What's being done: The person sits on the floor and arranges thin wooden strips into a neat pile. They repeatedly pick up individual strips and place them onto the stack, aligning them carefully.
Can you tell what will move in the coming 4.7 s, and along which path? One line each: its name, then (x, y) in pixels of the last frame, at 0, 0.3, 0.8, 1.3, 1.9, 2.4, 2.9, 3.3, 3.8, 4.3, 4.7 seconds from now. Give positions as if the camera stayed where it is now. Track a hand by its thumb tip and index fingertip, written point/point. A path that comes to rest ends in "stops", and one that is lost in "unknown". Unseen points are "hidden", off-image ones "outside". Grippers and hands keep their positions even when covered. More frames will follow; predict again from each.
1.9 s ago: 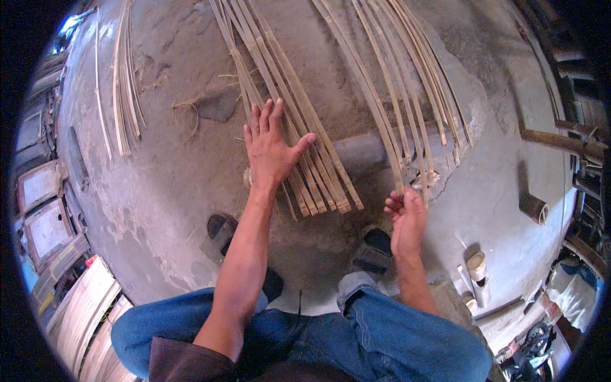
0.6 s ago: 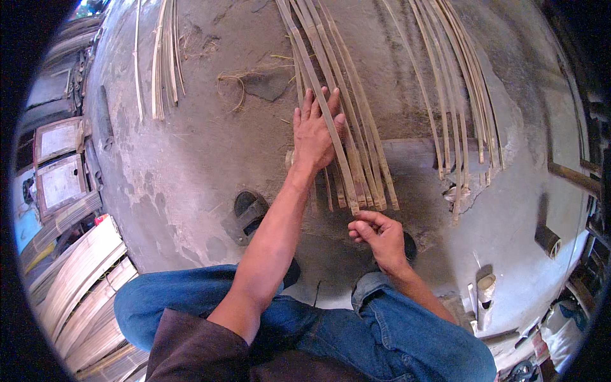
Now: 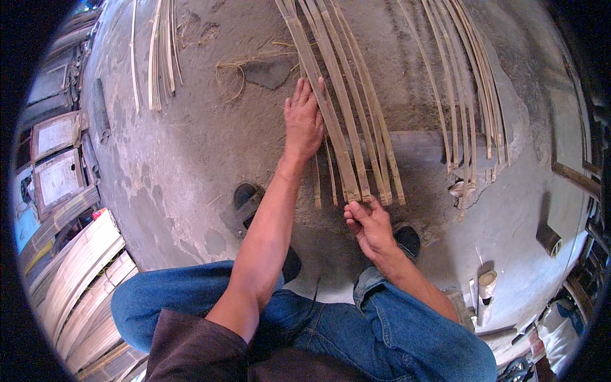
thin bamboo strip: (322, 95) (324, 97) (334, 109) hidden hidden hidden hidden hidden hidden hidden hidden
thin bamboo strip: (431, 76) (431, 76) (431, 76) (431, 76) (431, 76) (421, 35) (371, 2) (377, 70) (385, 89) (335, 92) (329, 101)
left hand: (328, 105)/(319, 79) (325, 103)/(316, 76) (329, 105)/(320, 77) (350, 113)/(328, 83) (356, 121)/(329, 81) (358, 124)/(339, 85) (369, 130)/(337, 86) (370, 127)/(362, 85) (370, 126)/(353, 81) (356, 115)/(333, 82) (326, 106)/(315, 76)
right hand: (354, 204)/(354, 200) (352, 200)/(354, 201) (355, 198)/(358, 196) (372, 197)/(374, 194) (393, 198)/(391, 192) (438, 170)/(428, 164) (415, 199)/(400, 187) (411, 206)/(411, 189) (404, 226)/(407, 198) (364, 217)/(363, 204) (355, 204)/(355, 198)

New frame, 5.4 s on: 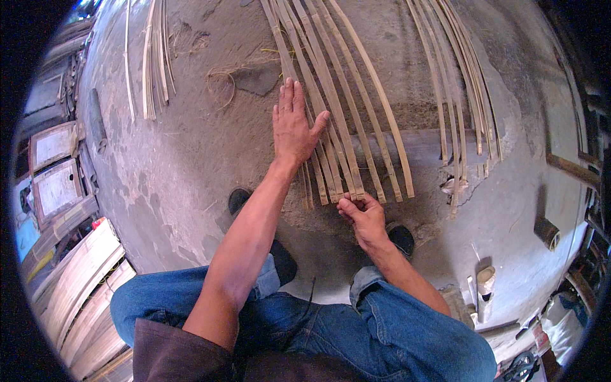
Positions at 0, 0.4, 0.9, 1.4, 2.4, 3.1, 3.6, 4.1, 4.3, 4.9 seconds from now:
thin bamboo strip: (382, 94) (382, 94) (382, 94) (382, 94) (388, 99) (355, 97) (372, 95) (358, 98) (358, 98) hidden
thin bamboo strip: (433, 76) (433, 76) (433, 76) (433, 76) (433, 76) (433, 76) (433, 76) (433, 76) (446, 66) outside
left hand: (325, 113)/(294, 83) (330, 115)/(306, 83) (347, 124)/(305, 82) (350, 123)/(325, 80) (348, 122)/(353, 93) (346, 122)/(349, 92) (346, 123)/(351, 91) (344, 122)/(352, 93) (341, 125)/(350, 95) (346, 127)/(354, 98)
right hand: (345, 200)/(345, 195) (363, 195)/(364, 193) (368, 198)/(364, 197) (387, 196)/(380, 197) (406, 187)/(406, 182) (380, 202)/(378, 197) (388, 191)/(395, 189) (424, 174)/(417, 174) (439, 173)/(431, 172) (410, 191)/(401, 170)

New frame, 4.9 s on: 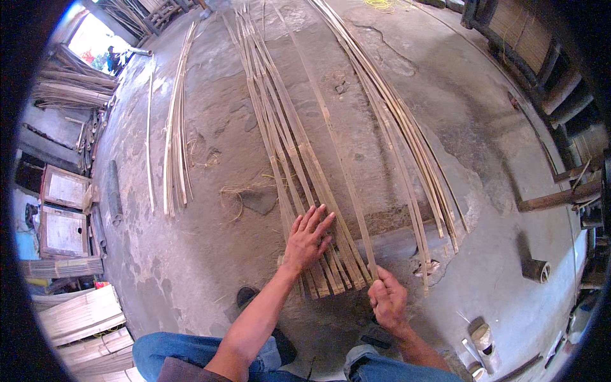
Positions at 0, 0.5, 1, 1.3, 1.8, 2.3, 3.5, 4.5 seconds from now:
thin bamboo strip: (332, 129) (315, 204) (318, 215) (320, 216) hidden hidden hidden hidden
thin bamboo strip: hidden (404, 206) (404, 206) (404, 206) (404, 206) (404, 206) (380, 125) (409, 135)
left hand: (329, 238)/(333, 214) (327, 236)/(334, 212) (321, 230)/(310, 206) (319, 229)/(309, 206) (320, 229)/(317, 206) (317, 231)/(322, 209) stops
right hand: (375, 280)/(370, 266) (355, 285)/(349, 280) (354, 295)/(354, 294) (349, 293)/(351, 290) (360, 284)/(362, 281) (369, 285)/(368, 283) (417, 261)/(413, 244) (446, 299)/(438, 282)

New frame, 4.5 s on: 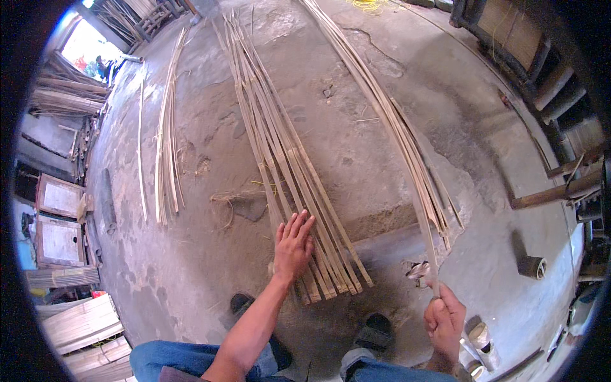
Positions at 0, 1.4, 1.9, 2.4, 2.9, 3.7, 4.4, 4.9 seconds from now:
thin bamboo strip: (396, 138) (337, 195) (342, 202) (296, 223) (295, 228) (298, 232) hidden hidden
bundle of bamboo strips: (396, 117) (396, 117) (396, 117) (396, 117) (396, 117) (396, 117) (396, 117) (406, 144)
left hand: (309, 239)/(312, 217) (307, 237)/(310, 216) (308, 236)/(312, 215) (308, 234)/(289, 212) (290, 231)/(290, 212) (294, 231)/(283, 212) (305, 233)/(300, 216) (313, 239)/(294, 215)
right hand: (438, 302)/(430, 284) (381, 290)/(381, 282) (382, 284)/(381, 278) (327, 311)/(327, 305) (320, 306)/(327, 299) (317, 303)/(323, 299) (338, 304)/(336, 308) (421, 205)/(442, 179)

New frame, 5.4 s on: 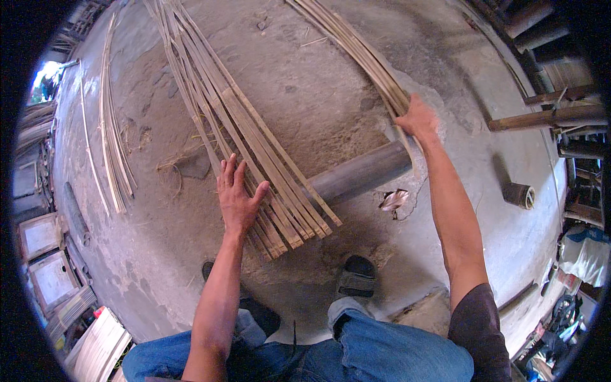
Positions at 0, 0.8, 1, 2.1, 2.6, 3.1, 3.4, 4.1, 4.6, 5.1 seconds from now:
bundle of bamboo strips: (365, 57) (367, 60) (353, 78) (341, 125) stops
thin bamboo strip: hidden hidden hidden (370, 89) (357, 118) stops
thin bamboo strip: hidden hidden hidden (313, 108) (304, 112) (226, 85) (219, 131) (257, 170) (259, 171) (263, 172)
left hand: (267, 183)/(242, 161) (269, 183)/(245, 161) (267, 183)/(242, 161) (265, 183)/(242, 163) (266, 184)/(244, 166) (272, 185)/(250, 165) (262, 181)/(247, 163) (256, 178)/(246, 160) stops
right hand: (399, 119)/(410, 100) (392, 121)/(408, 102) (371, 138)/(382, 113) (413, 187)/(414, 179) (355, 228)/(350, 220) (277, 250)/(265, 194) (279, 237)/(271, 218) (312, 253)/(315, 246) (307, 248)/(306, 244) (308, 244)/(309, 240)

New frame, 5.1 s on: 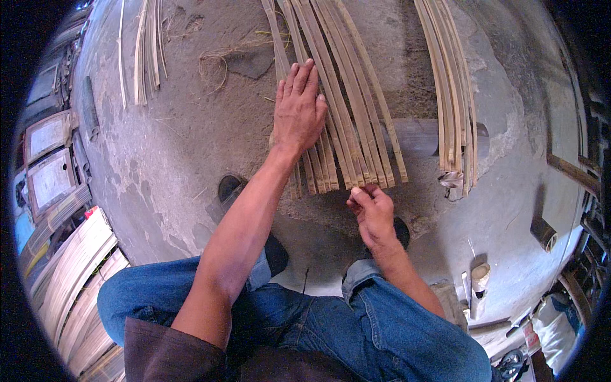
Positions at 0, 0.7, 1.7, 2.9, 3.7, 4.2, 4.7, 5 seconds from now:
thin bamboo strip: hidden hidden outside (333, 85) hidden hidden hidden hidden
thin bamboo strip: (376, 86) (376, 86) (376, 86) (376, 86) (380, 79) (377, 89) (281, 103) (263, 112)
left hand: (319, 96)/(313, 67) (337, 101)/(314, 61) (334, 107)/(326, 72) (336, 103)/(327, 68) unknown
right hand: (355, 189)/(356, 184) (349, 185)/(351, 181) (452, 248)/(466, 136) (368, 195)/(371, 188) (412, 185)/(416, 182) (398, 206)/(396, 186) (310, 220)/(309, 201) (292, 221)/(296, 216)

